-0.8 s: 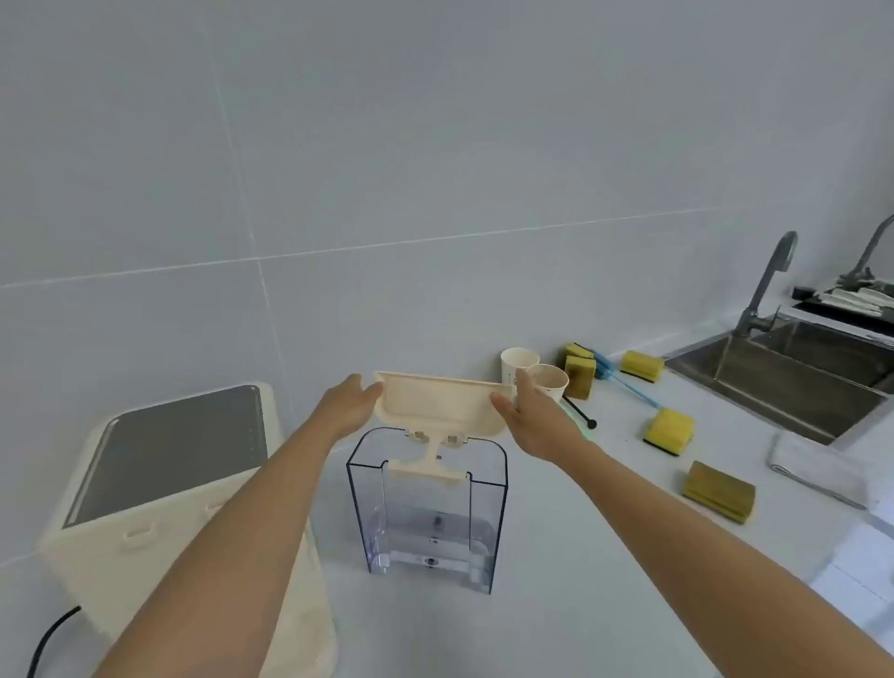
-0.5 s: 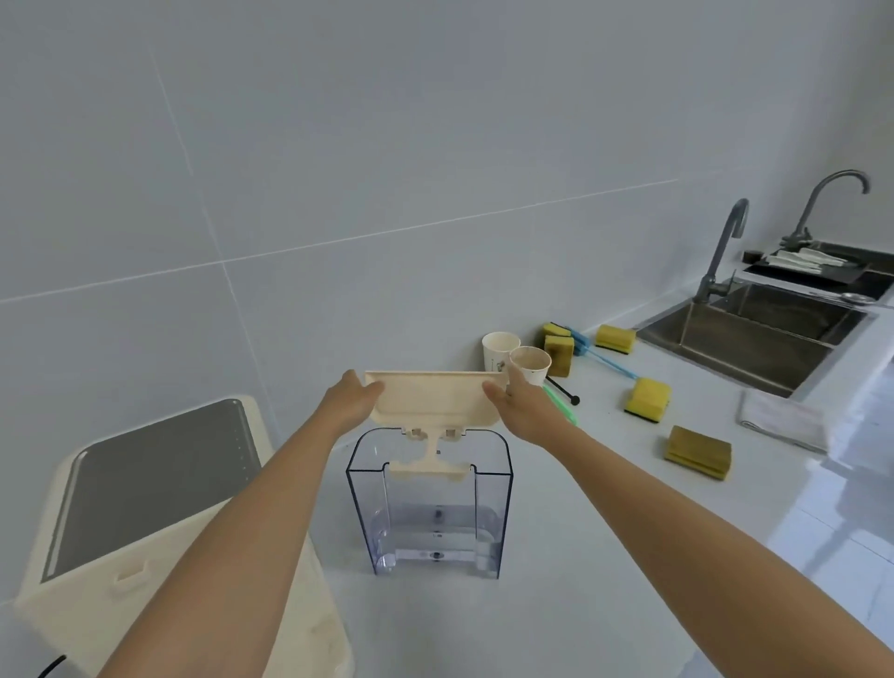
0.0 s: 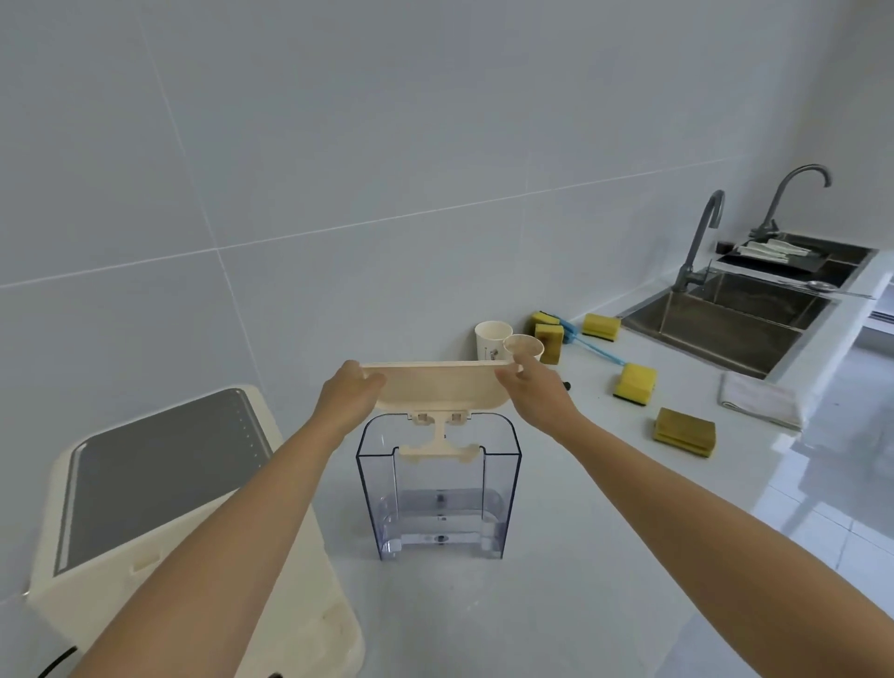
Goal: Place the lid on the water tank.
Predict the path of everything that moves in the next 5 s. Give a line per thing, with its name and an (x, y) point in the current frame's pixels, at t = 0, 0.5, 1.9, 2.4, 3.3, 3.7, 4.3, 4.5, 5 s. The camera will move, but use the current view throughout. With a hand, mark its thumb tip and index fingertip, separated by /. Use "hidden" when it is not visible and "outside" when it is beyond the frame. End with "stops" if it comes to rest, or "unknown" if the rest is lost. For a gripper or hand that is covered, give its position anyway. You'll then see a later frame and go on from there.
cream plastic tank lid: (440, 387) (432, 419) (429, 438) (445, 444) (460, 433) (457, 451) (436, 442) stops
clear plastic water tank: (440, 493) (440, 493) (445, 508) (455, 517) (457, 541) (456, 552) (446, 518) stops
left hand: (378, 376)/(376, 380) (371, 430)/(348, 413) (423, 440)/(336, 468) (424, 420)/(391, 416) (494, 457)/(435, 425) (494, 478)/(427, 439) (443, 484)/(401, 435) (420, 483)/(391, 432) (415, 477)/(381, 411)
right hand: (502, 366)/(505, 361) (492, 419)/(502, 409) (459, 428)/(469, 433) (465, 453)/(496, 454) (449, 393)/(452, 378) (422, 410)/(414, 405) (461, 405)/(456, 399) (463, 414)/(469, 406) (472, 422)/(480, 410)

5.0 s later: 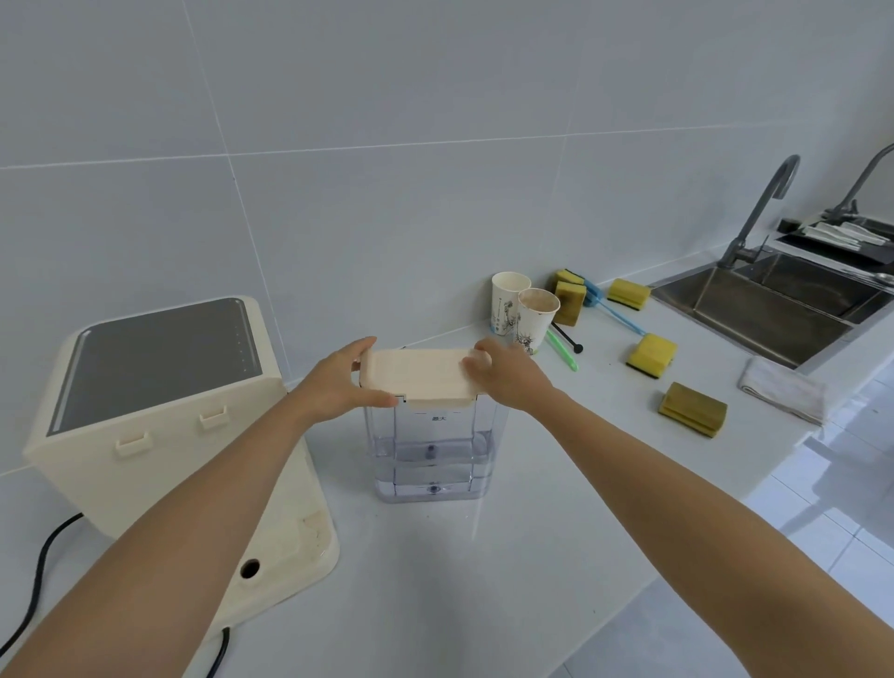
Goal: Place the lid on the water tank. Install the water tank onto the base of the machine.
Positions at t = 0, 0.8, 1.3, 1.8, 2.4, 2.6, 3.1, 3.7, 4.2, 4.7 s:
cream plastic tank lid: (420, 373) (436, 373) (437, 380) (424, 368) (362, 375) (316, 373) (181, 385) (169, 396) (183, 416) (189, 425)
clear plastic water tank: (433, 443) (432, 442) (432, 448) (424, 446) (376, 473) (340, 478) (221, 503) (199, 504) (209, 517) (213, 522)
left hand: (399, 402)/(376, 336) (404, 458)/(375, 398) (405, 458)/(379, 416) (393, 461)/(370, 414) (338, 504)/(314, 458) (293, 520)/(276, 475) (158, 552)/(149, 496) (134, 551)/(120, 501) (150, 562)/(130, 509) (154, 569)/(146, 514)
right hand: (465, 359)/(477, 350) (462, 458)/(485, 392) (462, 459)/(486, 414) (457, 457)/(473, 416) (418, 470)/(427, 411) (384, 476)/(395, 412) (277, 495)/(283, 440) (246, 502)/(268, 433) (253, 517)/(280, 446) (257, 523)/(281, 450)

